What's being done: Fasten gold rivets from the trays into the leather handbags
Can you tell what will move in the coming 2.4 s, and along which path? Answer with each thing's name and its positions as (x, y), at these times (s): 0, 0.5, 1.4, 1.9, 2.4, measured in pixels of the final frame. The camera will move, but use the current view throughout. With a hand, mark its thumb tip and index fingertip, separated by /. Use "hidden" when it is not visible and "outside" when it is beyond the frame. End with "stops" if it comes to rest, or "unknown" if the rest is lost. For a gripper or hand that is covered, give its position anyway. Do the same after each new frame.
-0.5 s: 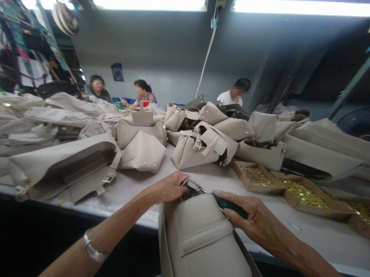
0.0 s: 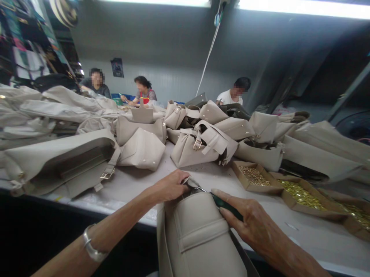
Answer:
beige leather handbag: (199, 235) (197, 235) (139, 216) (160, 223) (138, 223)
green-handled hand tool: (221, 202) (215, 200) (245, 200) (267, 200) (267, 200)
left hand: (190, 192)/(192, 191) (191, 187)/(195, 189) (177, 164)/(175, 161) (179, 185)/(185, 185) (151, 193)/(157, 196)
right hand: (223, 207)/(211, 190) (220, 208)/(209, 190) (227, 191)/(226, 180) (171, 186)/(177, 161) (166, 194)/(162, 174)

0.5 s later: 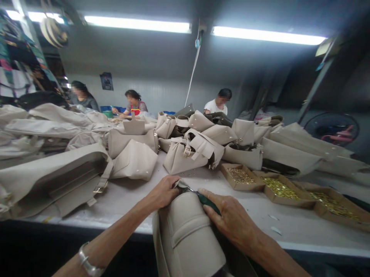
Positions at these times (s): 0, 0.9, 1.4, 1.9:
beige leather handbag: (190, 233) (135, 222) (155, 225) (135, 228)
green-handled hand tool: (203, 199) (227, 195) (243, 193) (243, 193)
left hand: (182, 191)/(186, 192) (169, 170)/(167, 168) (168, 186)/(175, 186) (146, 199)/(151, 201)
right hand: (208, 206)/(199, 191) (214, 191)/(214, 181) (164, 191)/(168, 168) (160, 199)/(155, 180)

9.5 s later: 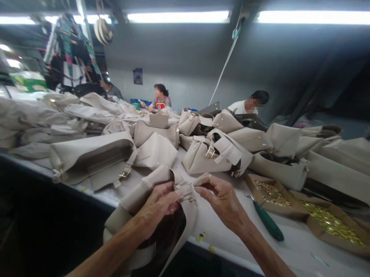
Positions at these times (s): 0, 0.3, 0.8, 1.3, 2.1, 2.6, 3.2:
small gold rivet: (194, 186) (186, 188) (183, 189) (184, 188) hidden hidden hidden
left hand: (184, 190)/(183, 197) (184, 189)/(182, 195) (183, 188)/(181, 194) (184, 187)/(181, 193) (182, 185)/(180, 192) (184, 183)/(179, 191) (183, 180)/(175, 188)
right hand: (197, 187)/(196, 192) (189, 187)/(189, 193) (186, 188)/(185, 194) (184, 186)/(185, 191) (184, 181)/(185, 189) (184, 184)/(188, 189) (182, 176)/(185, 184)

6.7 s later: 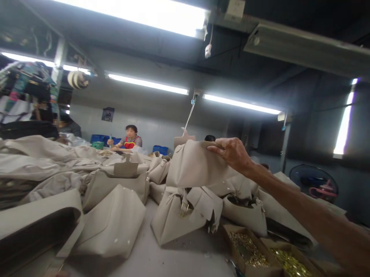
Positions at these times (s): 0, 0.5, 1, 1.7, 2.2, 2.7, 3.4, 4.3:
beige leather handbag: (199, 165) (203, 173) (206, 176) (207, 181) stops
beige leather handbag: (110, 225) (110, 225) (110, 225) (110, 225) (113, 209) (155, 205) outside (146, 276)
right hand: (208, 149)/(218, 154) (208, 171)/(210, 176) (201, 176)/(202, 182) (177, 193)/(177, 184) (129, 231)/(121, 207) (160, 183)/(159, 186) (178, 262)/(179, 270) (174, 222)/(185, 234)

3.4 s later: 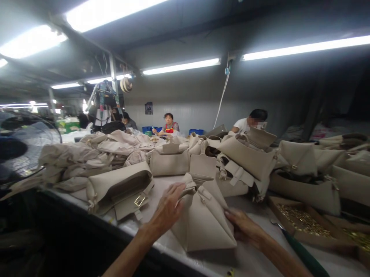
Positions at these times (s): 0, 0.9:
beige leather handbag: (202, 215) (197, 210)
left hand: (180, 198)/(187, 185) (173, 183)/(179, 185)
right hand: (222, 211)/(223, 217) (215, 182)/(226, 192)

